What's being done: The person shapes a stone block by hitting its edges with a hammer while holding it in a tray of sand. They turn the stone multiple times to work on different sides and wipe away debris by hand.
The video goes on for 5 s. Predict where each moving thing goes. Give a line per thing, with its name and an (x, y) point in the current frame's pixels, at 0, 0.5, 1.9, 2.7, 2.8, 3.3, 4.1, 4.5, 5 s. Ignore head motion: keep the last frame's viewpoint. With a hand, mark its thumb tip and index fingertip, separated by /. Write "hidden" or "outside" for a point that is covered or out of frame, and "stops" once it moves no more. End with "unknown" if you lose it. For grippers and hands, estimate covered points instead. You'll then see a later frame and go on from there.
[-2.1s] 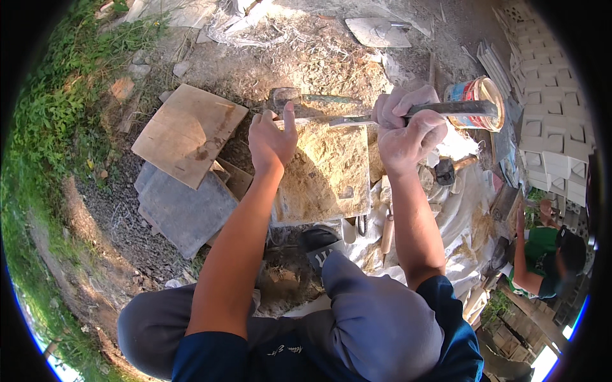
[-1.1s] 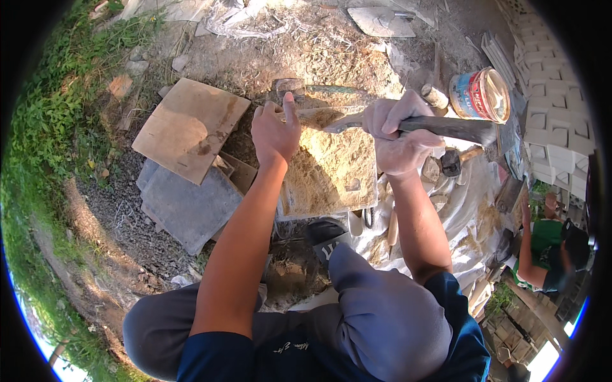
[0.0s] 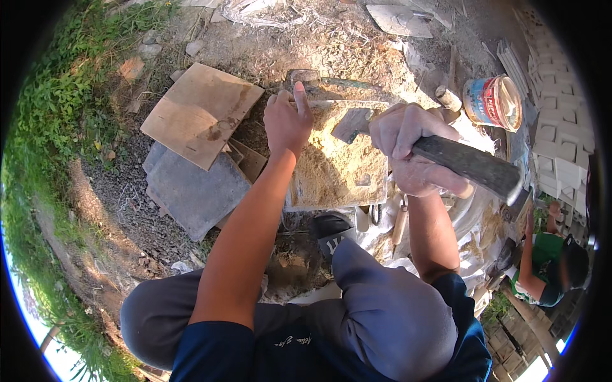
flat steel chisel with dark handle: (421, 147) (423, 145) (427, 111) (454, 107) (467, 111) (465, 127) (472, 118) (462, 120) (460, 134)
left hand: (300, 85)/(292, 108) (299, 86)/(292, 108) (301, 86)/(290, 97) (295, 84)/(285, 94) (298, 86)/(285, 95) (296, 86)/(286, 97) (297, 86)/(287, 98) (296, 87)/(287, 100) (298, 88)/(290, 104)
right hand: (455, 187)/(396, 147) (467, 187)/(399, 146) (447, 115)/(411, 114) (475, 78)/(453, 93) (527, 124)/(485, 98) (506, 124)/(474, 120) (488, 89)/(462, 109) (471, 93)/(452, 113) (485, 125)/(462, 133)

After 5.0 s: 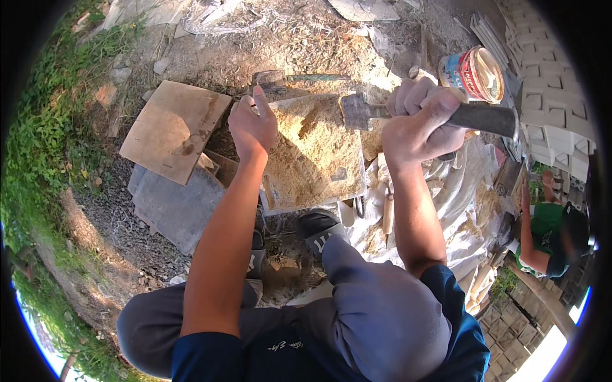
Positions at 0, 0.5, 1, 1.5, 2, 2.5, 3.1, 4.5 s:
flat steel chisel with dark handle: (428, 113) (425, 106) (423, 117) (455, 110) (415, 112) (390, 119) (364, 113) (388, 112)
right hand: (454, 99)/(431, 112) (445, 92)/(426, 112) (448, 101)/(428, 118) (513, 134)/(459, 98) (472, 137)/(405, 104) (469, 155)/(389, 118) (445, 150)/(362, 121) (420, 120)/(357, 110)

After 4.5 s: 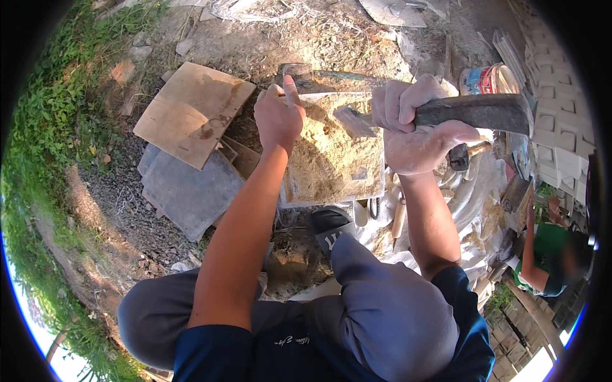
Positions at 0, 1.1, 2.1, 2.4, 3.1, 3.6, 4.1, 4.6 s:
flat steel chisel with dark handle: (426, 115) (416, 118) (411, 108) (404, 111) (392, 102) (398, 97) (387, 148) (358, 134)
left hand: (292, 77)/(285, 98) (292, 76)/(282, 92) (296, 78)/(286, 95) (294, 77)/(286, 96) (297, 79)/(285, 94) (305, 75)/(290, 86) (313, 79)/(298, 87) (299, 76)/(294, 88)
right hand: (457, 127)/(393, 109) (467, 134)/(399, 122) (446, 112)/(391, 116) (441, 115)/(387, 117) (421, 109)/(377, 112) (383, 73)/(388, 104) (484, 82)/(456, 136) (412, 51)/(405, 132)

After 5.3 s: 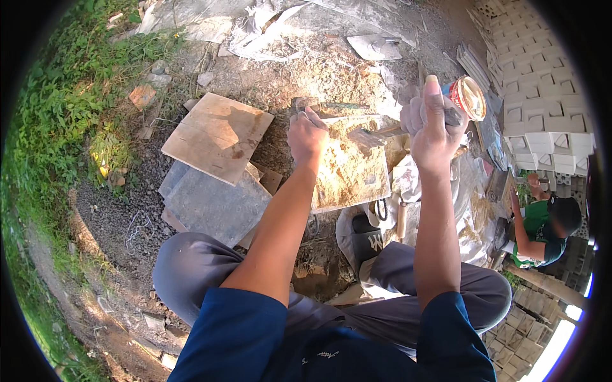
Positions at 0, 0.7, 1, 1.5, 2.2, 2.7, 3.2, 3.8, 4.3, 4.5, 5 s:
flat steel chisel with dark handle: (404, 129) (402, 116) (407, 111) (400, 142) (451, 208) (427, 197) (428, 203) (430, 198) (430, 195) (429, 192) (428, 187)
left hand: (309, 109)/(308, 120) (307, 109)/(308, 120) (318, 117)/(305, 117) (336, 150)/(321, 131) (359, 210)/(348, 169) (362, 208)/(347, 168) (355, 207)/(343, 161) (348, 187)/(333, 148) stops
right hand: (426, 82)/(426, 125) (425, 70)/(420, 101) (428, 65)/(425, 91) (405, 111)/(407, 139) (494, 181)/(458, 199) (466, 178)/(437, 194) (474, 191)/(442, 204) (486, 204)/(448, 214) (492, 219)/(451, 224) (493, 221)/(452, 223) (491, 214)/(452, 216)

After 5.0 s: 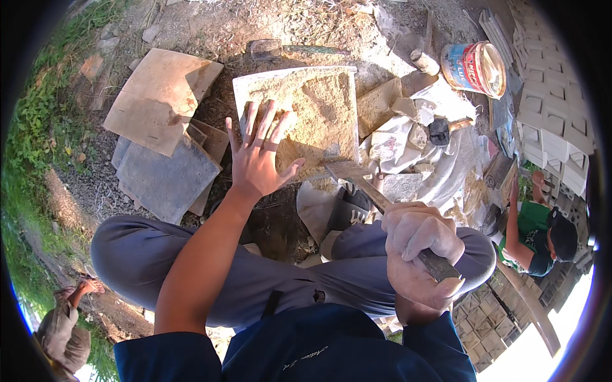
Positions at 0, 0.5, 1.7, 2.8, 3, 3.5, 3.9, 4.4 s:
flat steel chisel with dark handle: (390, 210) (396, 219) (383, 220) (331, 190) (345, 192) (393, 169) (348, 204) (384, 181)
right hand: (464, 301)/(416, 257) (463, 311)/(414, 264) (453, 310)/(398, 259) (472, 247)/(390, 239) (438, 248)/(379, 208) (519, 206)/(458, 175) (428, 280)/(370, 205) (502, 229)/(433, 178)

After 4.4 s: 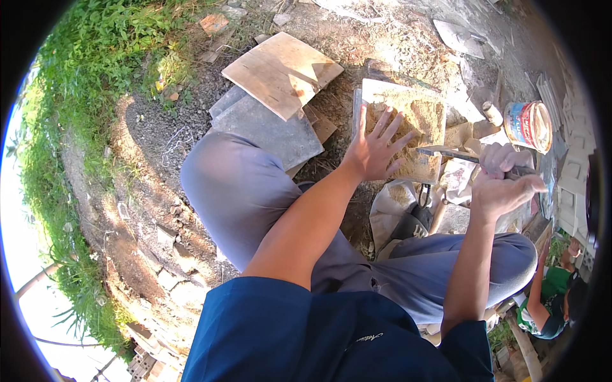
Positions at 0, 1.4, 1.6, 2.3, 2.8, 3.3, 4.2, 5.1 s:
flat steel chisel with dark handle: (474, 159) (466, 173) (463, 178) (443, 177) (434, 180) (437, 175) (441, 168) (445, 153)
left hand: (403, 160)/(416, 132) (400, 176)/(395, 126) (400, 179)/(394, 125) (373, 184)/(368, 120) unknown
right hand: (543, 189)/(502, 164) (510, 212)/(468, 175) (504, 221)/(465, 182) (482, 218)/(446, 181) (483, 219)/(443, 183) (494, 230)/(453, 187) (505, 210)/(453, 176) (519, 197)/(453, 163)

